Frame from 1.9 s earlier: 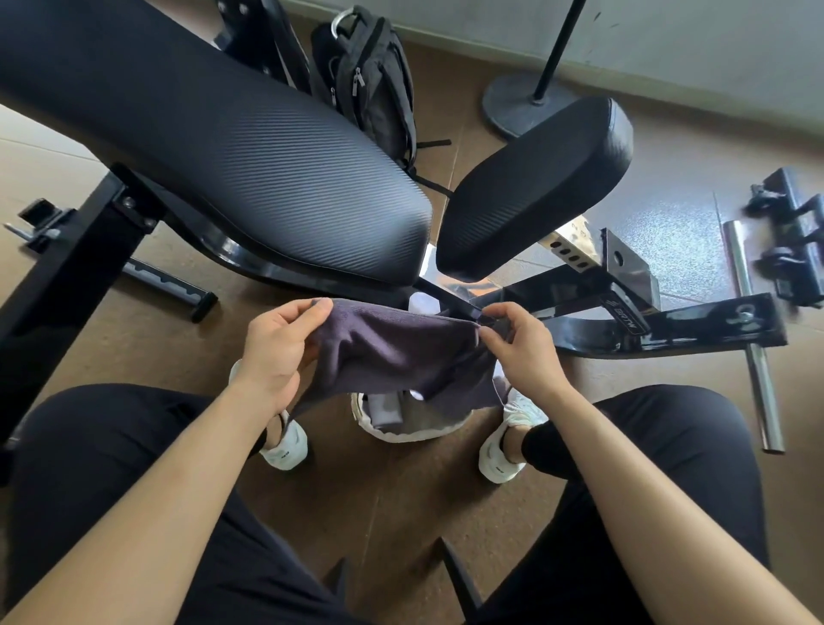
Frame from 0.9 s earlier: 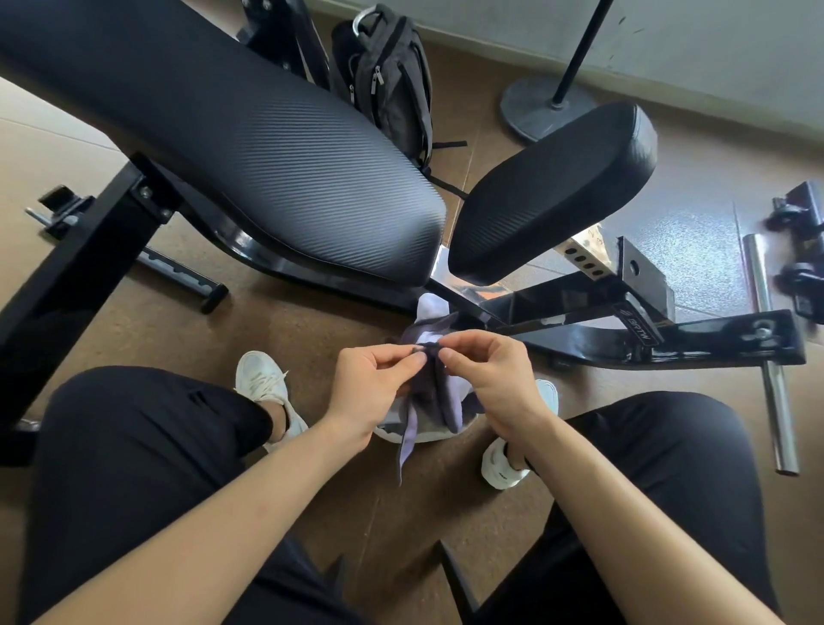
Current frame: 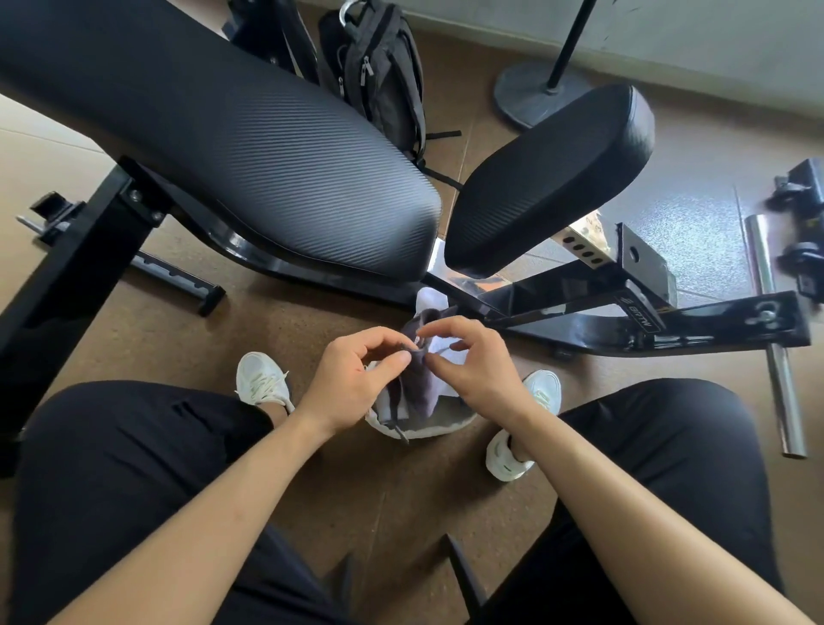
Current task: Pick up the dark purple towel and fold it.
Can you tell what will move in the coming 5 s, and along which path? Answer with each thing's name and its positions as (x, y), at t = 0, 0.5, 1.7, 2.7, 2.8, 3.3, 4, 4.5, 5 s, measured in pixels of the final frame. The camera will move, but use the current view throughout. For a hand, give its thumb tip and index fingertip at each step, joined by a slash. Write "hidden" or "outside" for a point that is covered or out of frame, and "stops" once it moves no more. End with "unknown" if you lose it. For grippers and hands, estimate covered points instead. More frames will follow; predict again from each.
dark purple towel: (415, 380) (384, 379) (392, 346) (407, 334) (412, 337) (422, 383) (423, 370) (415, 367) (399, 382)
left hand: (401, 352)/(415, 347) (361, 332)/(374, 322) (278, 310)/(291, 299) (325, 319)/(323, 310) (346, 324)/(345, 314) (411, 348)/(414, 331) (402, 369)/(401, 304) (379, 338)/(383, 328) (390, 338)/(394, 326)
right hand: (425, 354)/(417, 338) (403, 378)/(403, 363) (490, 330)/(496, 331) (485, 317)/(485, 321) (476, 321)/(476, 321) (429, 344)/(427, 338) (442, 348)/(438, 341) (469, 342)/(466, 334) (430, 366)/(411, 341)

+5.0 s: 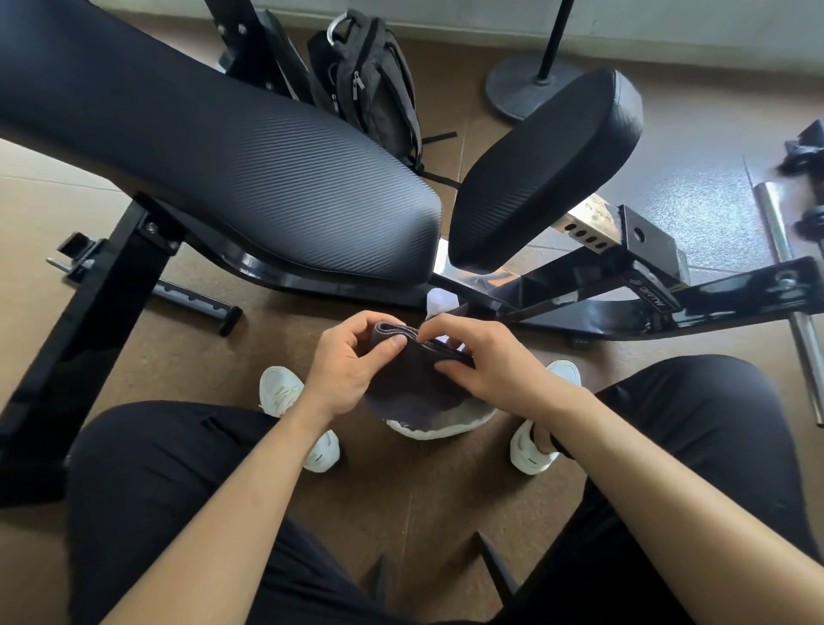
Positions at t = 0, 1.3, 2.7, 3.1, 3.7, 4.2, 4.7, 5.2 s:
dark purple towel: (412, 380) (486, 354) (445, 351) (435, 365) (439, 367) (460, 324) (462, 335) (444, 343)
left hand: (400, 338)/(403, 326) (391, 399)/(392, 394) (408, 378)/(390, 296) (444, 390)/(419, 305) (434, 371)/(427, 336) (428, 350)/(415, 314) (443, 382)/(436, 308) (443, 382)/(425, 301)
right hand: (440, 362)/(420, 339) (580, 317)/(562, 275) (492, 350)/(485, 290) (451, 381)/(432, 324) (442, 382)/(423, 322) (496, 334)/(486, 270) (524, 349)/(499, 290) (477, 365)/(472, 293)

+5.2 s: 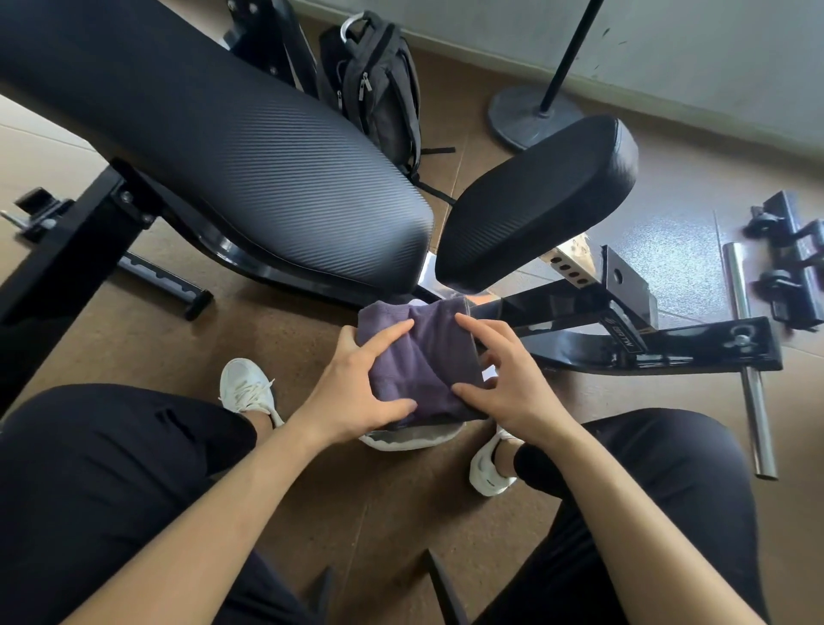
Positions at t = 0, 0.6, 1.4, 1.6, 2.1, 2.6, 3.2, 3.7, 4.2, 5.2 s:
dark purple towel: (422, 361) (413, 359) (414, 370) (412, 376) (374, 406) (388, 395) (402, 398) (401, 395) (410, 397) (409, 397)
dark purple towel: hidden hidden hidden hidden (409, 336) (409, 336) (432, 343) stops
bunch of pale lavender towels: (446, 373) (446, 373) (446, 373) (446, 373) (446, 373) (446, 373) (468, 337) (476, 344) stops
left hand: (417, 400)/(409, 316) (408, 386)/(387, 299) (402, 379)/(408, 341) (415, 402)/(412, 334) (379, 431)/(372, 372) (396, 410)/(381, 371) (411, 416)/(393, 379) (409, 414)/(397, 376) (414, 421)/(411, 383) (406, 417)/(404, 381)
right hand: (453, 387)/(457, 314) (434, 397)/(433, 319) (430, 386)/(433, 336) (430, 396)/(433, 344) (427, 428)/(431, 388) (466, 407)/(452, 381) (449, 393)/(458, 360) (456, 377)/(456, 346) (463, 386)/(456, 351) (463, 386)/(456, 352)

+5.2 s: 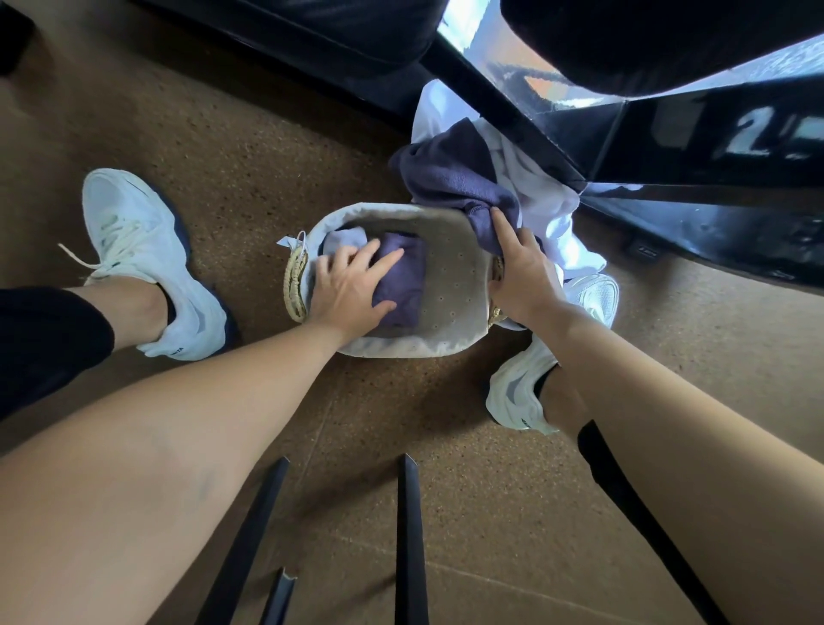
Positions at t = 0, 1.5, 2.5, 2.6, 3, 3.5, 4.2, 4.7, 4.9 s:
dark purple towel: (399, 280) (375, 304) stops
dark purple towel: (457, 178) (500, 245) outside outside hidden hidden hidden hidden hidden
bunch of pale lavender towels: (538, 200) (524, 188) hidden hidden hidden hidden hidden hidden hidden
left hand: (392, 306)/(396, 247) (491, 220)/(482, 186) unknown
right hand: (495, 272)/(497, 207) (512, 250)/(536, 245) unknown

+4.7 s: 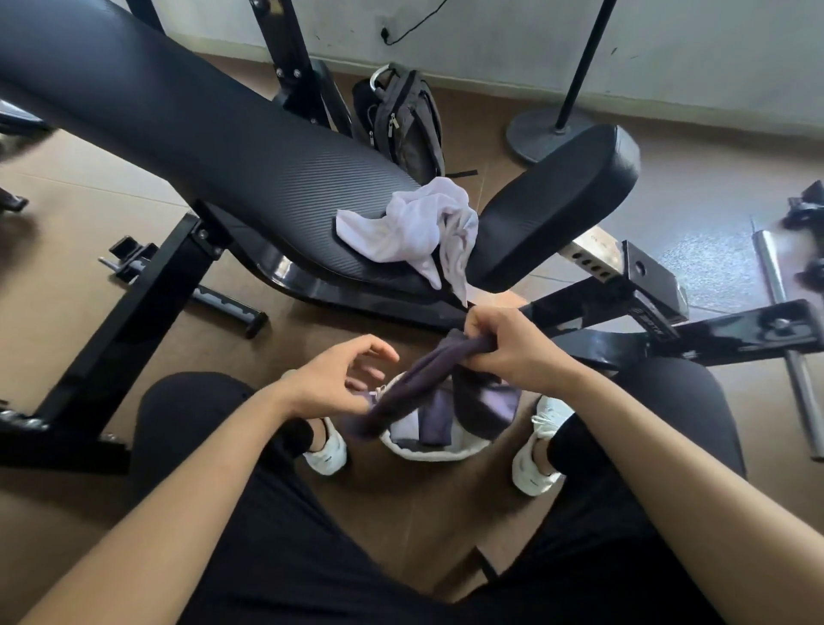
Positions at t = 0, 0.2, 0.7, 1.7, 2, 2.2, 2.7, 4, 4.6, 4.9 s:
dark purple towel: (444, 374) (461, 431) (450, 436) (415, 380) (443, 381) (457, 385) (443, 443) (444, 436) (444, 409) (434, 423)
left hand: (370, 404)/(395, 365) (430, 376)/(441, 354) (445, 401)/(445, 395) (369, 354)/(369, 353) (370, 361)/(369, 357) (381, 362)/(378, 362) (433, 409)/(431, 399) (428, 409)/(442, 394) (403, 382)/(404, 376) (431, 392)/(438, 379)
right hand: (463, 358)/(482, 345) (469, 408)/(476, 394) (477, 417)/(480, 400) (502, 413)/(499, 409) (525, 360)/(523, 359) (530, 357)/(531, 358) (457, 401)/(458, 400) (447, 401)/(434, 386) (464, 382)/(456, 366) (458, 397)/(448, 364)

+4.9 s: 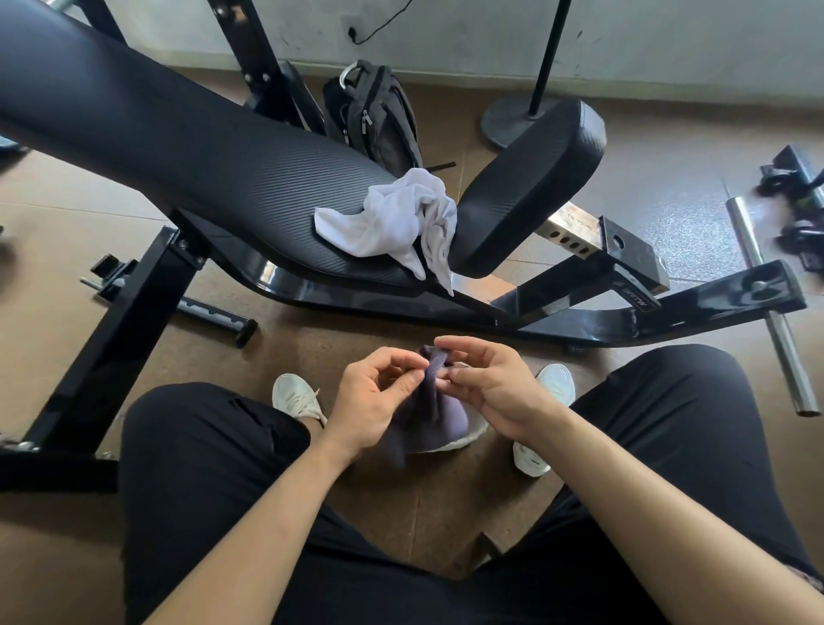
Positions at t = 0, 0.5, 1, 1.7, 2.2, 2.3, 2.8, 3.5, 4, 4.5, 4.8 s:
dark purple towel: (425, 406) (425, 403) (409, 427) (437, 413) (427, 411) (428, 409) (418, 387) (425, 375) (417, 376) (423, 365) (417, 347)
left hand: (419, 376)/(424, 362) (413, 377)/(415, 364) (413, 372)/(414, 359) (421, 382)/(417, 357) (423, 380)/(421, 359) (421, 378)/(421, 360) (334, 333)/(338, 311) (321, 343)/(331, 335) (312, 337)/(321, 327) (326, 345)/(330, 329) (307, 324)/(310, 312)
right hand: (446, 378)/(434, 348) (435, 381)/(428, 349) (426, 376)/(430, 375) (444, 355)/(446, 357) (430, 365)/(433, 368) (429, 366)/(431, 368) (478, 396)/(477, 385) (523, 354)/(514, 345) (513, 359)/(516, 351) (527, 346)/(527, 337) (520, 327)/(519, 321)

